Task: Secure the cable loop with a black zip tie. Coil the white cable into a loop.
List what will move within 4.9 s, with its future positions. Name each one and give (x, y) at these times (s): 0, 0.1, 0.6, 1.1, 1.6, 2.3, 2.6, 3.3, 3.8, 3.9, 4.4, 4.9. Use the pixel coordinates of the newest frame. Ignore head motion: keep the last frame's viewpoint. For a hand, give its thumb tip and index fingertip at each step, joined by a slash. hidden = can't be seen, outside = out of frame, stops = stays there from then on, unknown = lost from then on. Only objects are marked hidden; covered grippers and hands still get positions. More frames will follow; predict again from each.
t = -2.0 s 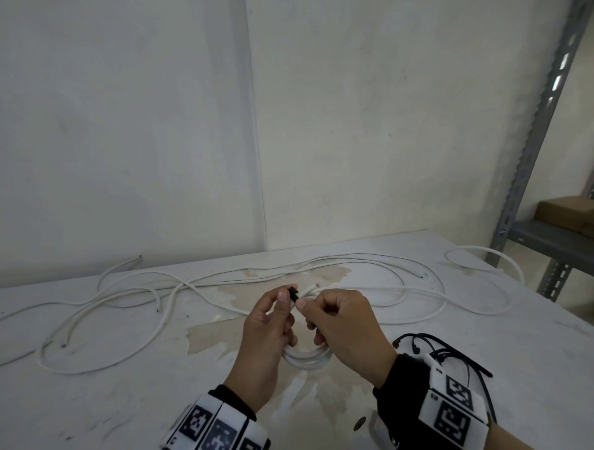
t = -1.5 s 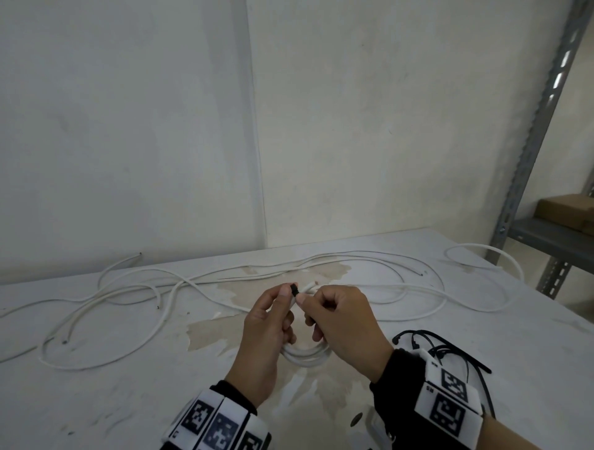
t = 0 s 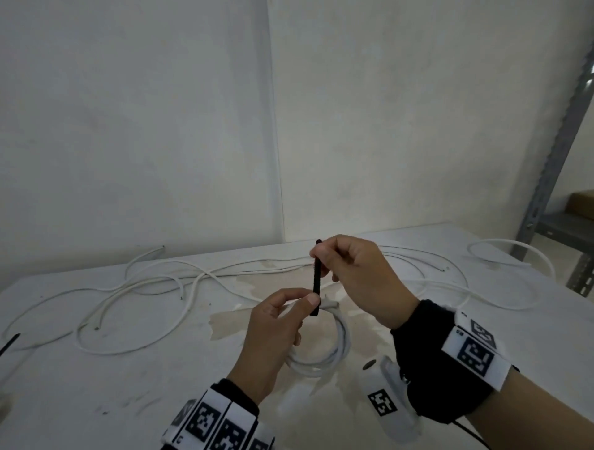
coiled white cable: (317, 340) (318, 336) (318, 339) (292, 333) (226, 324) (109, 368) (40, 394) outside stops
black zip tie: (317, 277) (308, 271) (315, 263) (284, 264) (213, 264) (102, 308) (42, 332) outside stops
long white cable: (232, 290) (232, 290) (232, 290) (232, 290) (232, 290) (232, 290) (232, 290) (232, 290) (232, 290) (232, 290) (182, 260) (169, 203)
left hand: (311, 294)/(317, 295) (311, 286)/(315, 288) (310, 286)/(317, 294) (282, 282)/(287, 293) (194, 320)/(205, 301) (77, 360)/(85, 371) (6, 384)/outside outside (66, 323)/(60, 319) (84, 316)/(80, 311) (101, 319)/(92, 313) (161, 289)/(141, 256)
right hand: (312, 248)/(310, 264) (300, 268)/(307, 286) (304, 251)/(317, 274) (296, 257)/(291, 268) (246, 295)/(235, 304) (117, 338)/(139, 306) (87, 345)/(111, 316) (181, 295)/(198, 281) (213, 292)/(226, 277) (213, 291)/(225, 277) (228, 274)/(228, 271) (251, 220)/(247, 223)

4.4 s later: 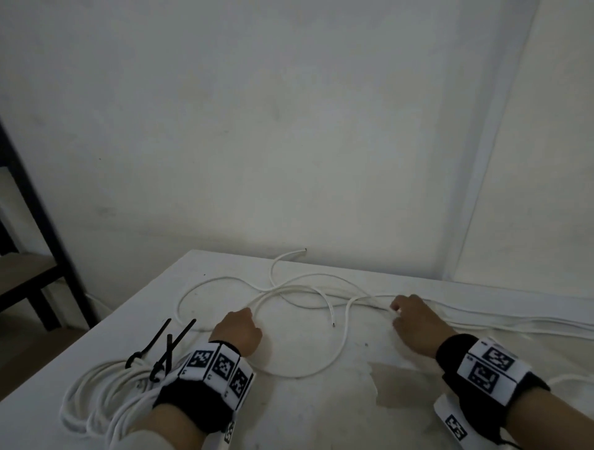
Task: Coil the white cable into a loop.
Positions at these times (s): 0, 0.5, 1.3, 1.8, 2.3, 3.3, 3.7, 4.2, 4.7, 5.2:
long white cable: (386, 307) (411, 249) (409, 264) (401, 253) (401, 234) (347, 294) (368, 343) (381, 339) (378, 326) (382, 332)
left hand: (256, 323)/(247, 310) (317, 309)/(301, 265) (301, 256)/(298, 259) (304, 256)/(319, 245) (318, 263)/(315, 276) (369, 297)/(377, 286) (404, 324)/(413, 351) (422, 330)/(437, 361) (419, 323)/(431, 352) (423, 326)/(453, 363)
right hand: (394, 313)/(390, 307) (468, 263)/(466, 269) outside (469, 274)/(516, 200) (541, 245)/(544, 262) (418, 312)/(394, 320) (414, 303)/(403, 312) (452, 290)/(445, 306) (457, 307)/(448, 319) (464, 305)/(441, 311)

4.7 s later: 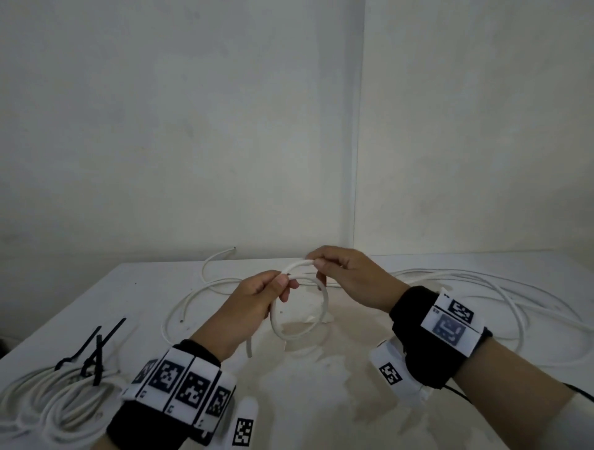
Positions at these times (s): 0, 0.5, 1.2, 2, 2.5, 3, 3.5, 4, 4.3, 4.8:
long white cable: (299, 302) (307, 309) (293, 307) (316, 301) (323, 295) (315, 300) (312, 299) (319, 295) (312, 288) (252, 280)
left hand: (284, 272)/(297, 292) (286, 273)/(305, 293) (281, 272)/(295, 290) (266, 297)/(279, 303) (306, 296)/(299, 287) (303, 297)/(288, 294) (295, 292)/(297, 299) (283, 277)/(297, 304) (274, 271)/(293, 292) (214, 259)/(229, 278)
right hand: (313, 259)/(303, 266) (318, 257)/(307, 265) (303, 268)/(301, 290) (324, 269)/(331, 292) (332, 264)/(330, 281) (327, 274)/(327, 294) (328, 272)/(325, 284) (339, 265)/(335, 278) (332, 259)/(331, 272) (369, 261)/(368, 260)

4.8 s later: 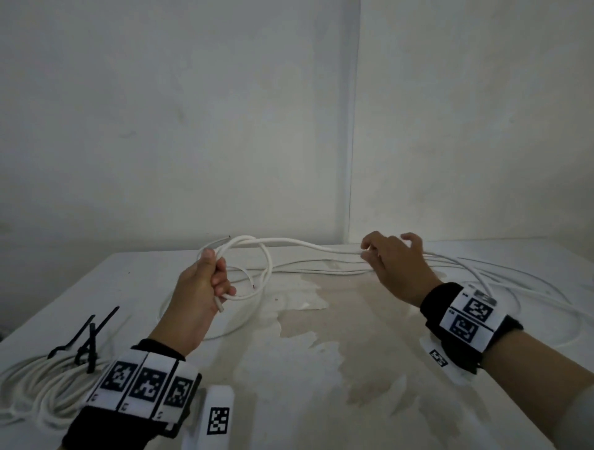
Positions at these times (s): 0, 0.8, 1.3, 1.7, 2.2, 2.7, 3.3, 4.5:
long white cable: (246, 266) (265, 267) (293, 277) (294, 290) (290, 280) (283, 284) (235, 256) (286, 262)
left hand: (207, 245)/(222, 265) (244, 240)/(257, 261) (282, 255)/(291, 278) (281, 254)/(290, 278) (270, 246)/(283, 272) (263, 255)/(268, 277) (202, 232)/(210, 248) (282, 238)/(289, 254)
right hand: (364, 248)/(362, 246) (291, 266)/(297, 275) (286, 246)/(298, 250) (302, 238)/(305, 244) (300, 263)/(297, 262) (315, 255)/(306, 253) (357, 242)/(349, 233) (316, 282)/(318, 282)

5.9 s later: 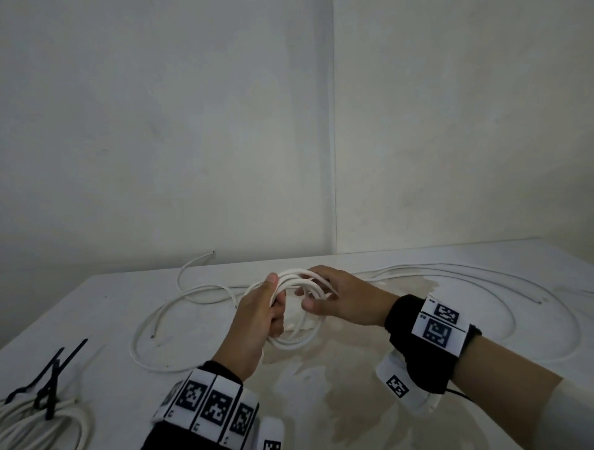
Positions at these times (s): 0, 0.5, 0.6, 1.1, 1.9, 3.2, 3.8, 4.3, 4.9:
long white cable: (296, 308) (306, 305) (307, 303) (295, 300) (245, 276) (306, 318) (296, 299) (298, 311) (301, 317)
left hand: (274, 273)/(284, 300) (278, 275)/(296, 301) (281, 275)/(299, 300) (277, 272)/(274, 296) (222, 257)/(227, 280) (289, 274)/(290, 306) (267, 267)/(284, 296) (268, 278)/(281, 304) (270, 285)/(279, 311)
right hand: (297, 297)/(298, 287) (313, 290)/(316, 290) (314, 288)/(316, 288) (321, 284)/(316, 283) (326, 304)/(319, 297) (302, 269)/(296, 287) (300, 281)/(294, 274) (310, 296)/(287, 281) (306, 290)/(302, 298)

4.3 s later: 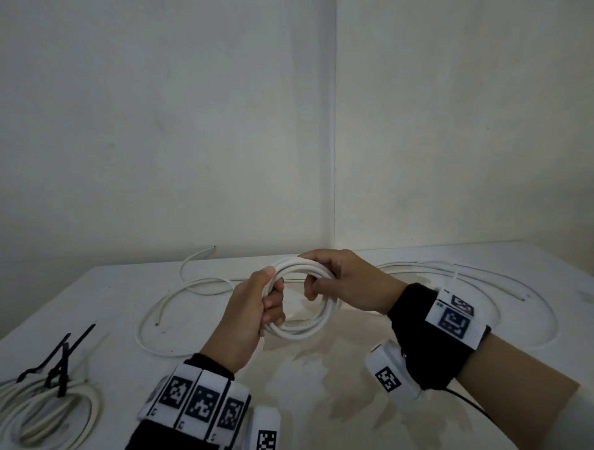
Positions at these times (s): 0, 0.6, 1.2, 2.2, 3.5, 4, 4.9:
long white cable: (299, 297) (301, 303) (301, 306) (308, 284) (248, 258) (301, 275) (304, 281)
left hand: (271, 267)/(284, 290) (273, 272)/(281, 296) (278, 270)/(281, 300) (282, 256)/(287, 280) (223, 246)/(238, 263) (294, 259)/(302, 281) (287, 253)/(284, 280)
right hand: (310, 285)/(289, 269) (306, 278)/(302, 285) (307, 272)/(304, 289) (325, 255)/(316, 276) (301, 303)/(295, 301) (294, 293)/(307, 290) (333, 252)/(329, 258)

